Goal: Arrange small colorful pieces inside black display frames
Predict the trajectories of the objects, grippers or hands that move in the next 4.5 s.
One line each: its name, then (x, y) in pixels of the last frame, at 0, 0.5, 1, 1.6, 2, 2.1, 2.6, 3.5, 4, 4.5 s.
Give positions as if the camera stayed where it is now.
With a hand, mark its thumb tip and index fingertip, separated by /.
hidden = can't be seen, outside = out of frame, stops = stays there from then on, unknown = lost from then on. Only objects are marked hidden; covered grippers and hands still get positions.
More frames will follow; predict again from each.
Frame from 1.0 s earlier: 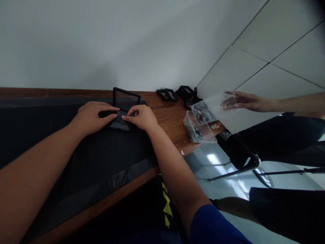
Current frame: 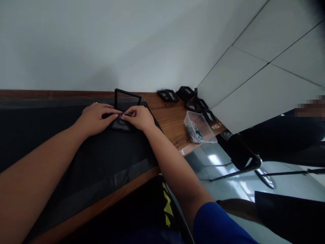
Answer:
small teal jeweled nail piece: hidden hidden hidden hidden hidden hidden hidden (123, 90) (118, 104) (123, 108)
left hand: (118, 115)/(121, 113) (120, 117)/(120, 115) (122, 117)/(119, 115) (120, 117)/(119, 115) (119, 117)/(118, 115) (120, 118)/(118, 115) (123, 120)/(120, 115) (123, 112)/(114, 95) (118, 105)/(122, 95) (120, 105)/(127, 106)
right hand: (119, 117)/(123, 116) (132, 112)/(135, 108) (199, 129)/(196, 125) (201, 129)/(198, 128) (201, 128)/(202, 127) (200, 127)/(201, 126) (202, 125)/(198, 122) (123, 99)/(121, 90) (127, 110)/(117, 106) (123, 110)/(117, 105)

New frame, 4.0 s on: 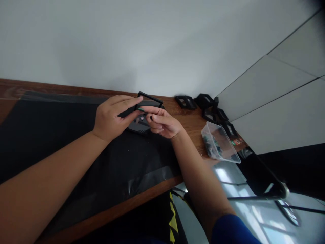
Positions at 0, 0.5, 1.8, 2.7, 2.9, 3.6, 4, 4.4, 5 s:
small teal jeweled nail piece: (141, 108) (144, 112) (149, 115) (143, 118) stops
left hand: (140, 109)/(145, 99) (142, 109)/(148, 111) (141, 116)/(147, 113) (138, 119)/(138, 119) (139, 118)/(140, 118) (142, 122)/(138, 118) (140, 117)/(140, 114) stops
right hand: (150, 116)/(139, 110) (146, 115)/(139, 109) (146, 115)/(143, 108) (149, 121)/(147, 110) (148, 121)/(147, 109) (150, 117)/(144, 109) (150, 116)/(143, 110) (150, 117)/(145, 108) (147, 119)/(146, 107)

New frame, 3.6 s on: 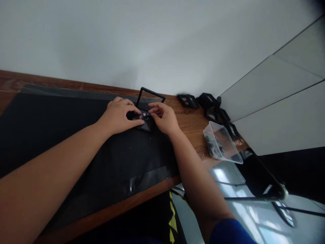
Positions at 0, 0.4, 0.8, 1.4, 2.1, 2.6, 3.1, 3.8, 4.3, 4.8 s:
right hand: (152, 115)/(146, 106) (152, 114)/(144, 107) (152, 115)/(147, 106) (149, 116)/(148, 104) (146, 121)/(142, 109) (149, 119)/(145, 108) (148, 119)/(143, 112) (150, 122)/(148, 116) (152, 119)/(146, 110) (147, 121)/(142, 111)

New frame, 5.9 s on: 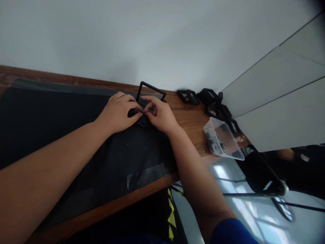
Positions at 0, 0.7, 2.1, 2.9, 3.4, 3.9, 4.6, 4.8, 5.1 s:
right hand: (149, 114)/(139, 98) (151, 115)/(145, 104) (150, 117)/(141, 105) (149, 116)/(141, 107) (148, 115)/(143, 112) (143, 116)/(142, 112) (138, 114)/(140, 109) (142, 110)/(144, 108) (213, 126)/(211, 123)

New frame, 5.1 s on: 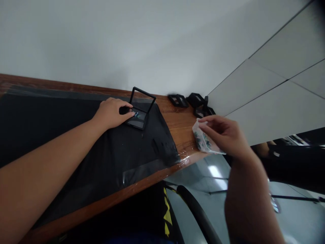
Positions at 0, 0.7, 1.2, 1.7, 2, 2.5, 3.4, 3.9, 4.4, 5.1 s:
small dark teal nail piece: hidden hidden hidden (211, 120) (151, 106) (140, 107) hidden hidden (137, 117) (138, 117)
right hand: (196, 125)/(196, 122) (208, 141)/(206, 144) (212, 134)/(210, 136) (211, 120)/(208, 121) (151, 106)/(150, 109) (138, 109)/(137, 108) (150, 100)/(151, 104) (147, 103)/(149, 107) (137, 123)/(141, 124) (138, 120)/(138, 118)

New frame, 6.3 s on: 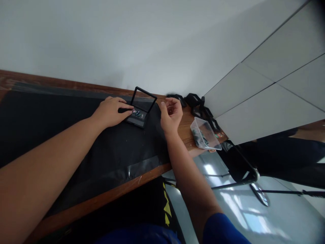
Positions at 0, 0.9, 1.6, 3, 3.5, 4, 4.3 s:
small dark pinkish nail piece: hidden hidden (170, 108) (138, 106) (140, 105) stops
left hand: (132, 111)/(132, 109) (128, 103)/(127, 98) (133, 107)/(132, 101) (140, 109)/(136, 111) (139, 107)/(137, 108) (140, 108)/(139, 109) (140, 105)/(139, 105)
right hand: (162, 102)/(165, 100) (200, 138)/(200, 138) (164, 108)/(171, 111) (134, 105)/(136, 107) (137, 101)/(141, 105) stops

